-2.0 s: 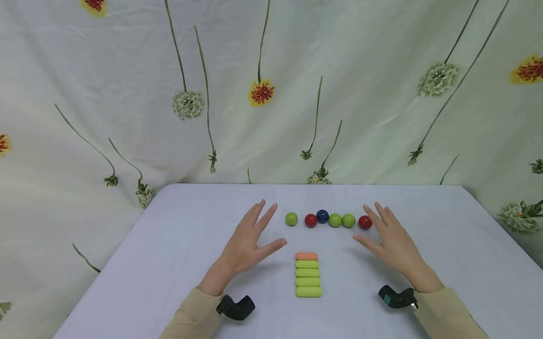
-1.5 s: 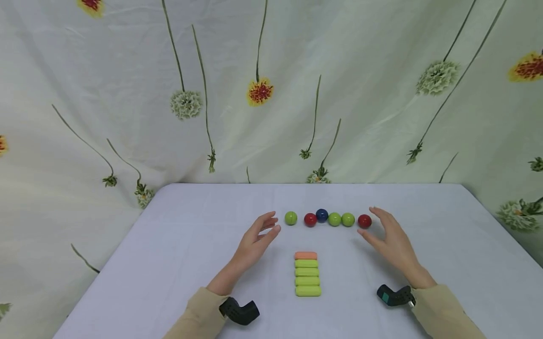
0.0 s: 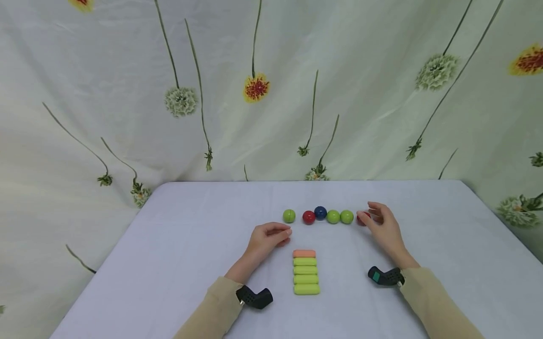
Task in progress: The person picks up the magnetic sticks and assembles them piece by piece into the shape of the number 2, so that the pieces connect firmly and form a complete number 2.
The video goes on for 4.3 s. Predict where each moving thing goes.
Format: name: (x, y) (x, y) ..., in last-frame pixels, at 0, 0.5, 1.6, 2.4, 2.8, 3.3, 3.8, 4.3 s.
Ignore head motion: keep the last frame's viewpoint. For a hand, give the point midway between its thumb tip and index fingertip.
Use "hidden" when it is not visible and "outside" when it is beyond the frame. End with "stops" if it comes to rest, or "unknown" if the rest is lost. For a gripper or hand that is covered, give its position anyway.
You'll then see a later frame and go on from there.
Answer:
salmon-pink magnetic stick: (305, 253) (305, 253) (306, 254) (304, 247) (303, 237) (307, 235) (310, 233) (310, 229)
red magnetic ball: (362, 218) (363, 219) (363, 219) (368, 217) (359, 214) (343, 218) (337, 223) (334, 228)
left hand: (280, 231) (285, 242) (289, 250) (289, 243) (286, 235) (290, 234) (294, 231) (294, 227)
right hand: (353, 208) (354, 210) (352, 214) (355, 212) (343, 210) (328, 216) (322, 222) (320, 226)

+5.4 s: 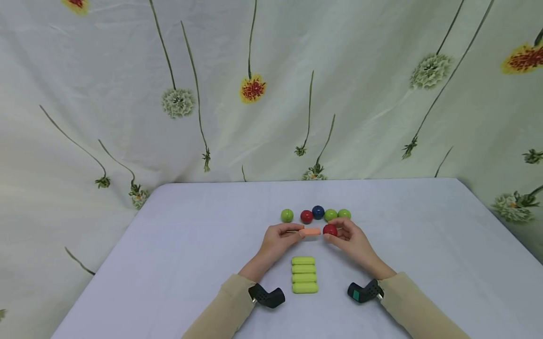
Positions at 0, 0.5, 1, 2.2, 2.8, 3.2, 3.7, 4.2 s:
left hand: (293, 230) (294, 232) (294, 232) (291, 228) (277, 216) (279, 212) (281, 218) (277, 219)

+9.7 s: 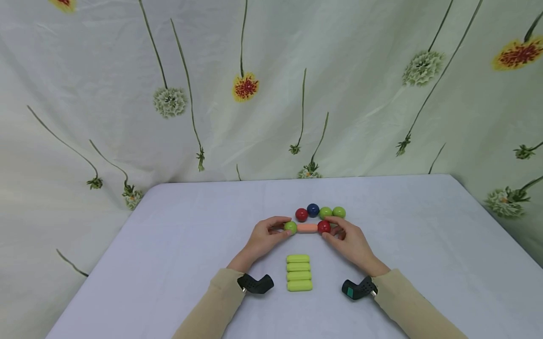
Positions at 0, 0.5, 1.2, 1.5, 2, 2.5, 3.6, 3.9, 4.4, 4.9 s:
lime-green magnetic stick: (298, 258) (298, 258) (298, 258) (298, 258) (298, 258) (298, 258) (299, 258) (302, 257) (307, 258) (312, 252)
right hand: (313, 227) (315, 223) (298, 236) (293, 244) (289, 252) (290, 252) (290, 255) (294, 257) (298, 258) (304, 250)

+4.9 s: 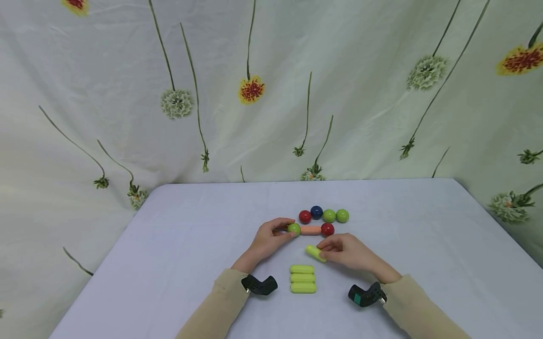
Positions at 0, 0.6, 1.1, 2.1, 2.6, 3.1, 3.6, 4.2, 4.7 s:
lime-green magnetic stick: (316, 253) (324, 248) (328, 249) (329, 247) stops
right hand: (308, 251) (313, 246) (317, 245) (319, 242) stops

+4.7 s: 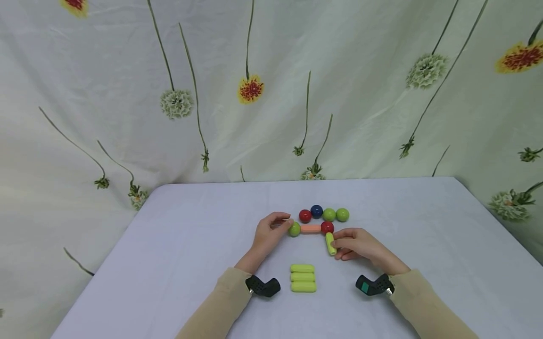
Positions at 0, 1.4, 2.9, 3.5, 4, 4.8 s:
red magnetic ball: (305, 216) (305, 216) (295, 214) (286, 214) (288, 218) (299, 232)
left hand: (281, 218) (294, 211) (282, 210) (274, 210) (275, 214) (288, 228)

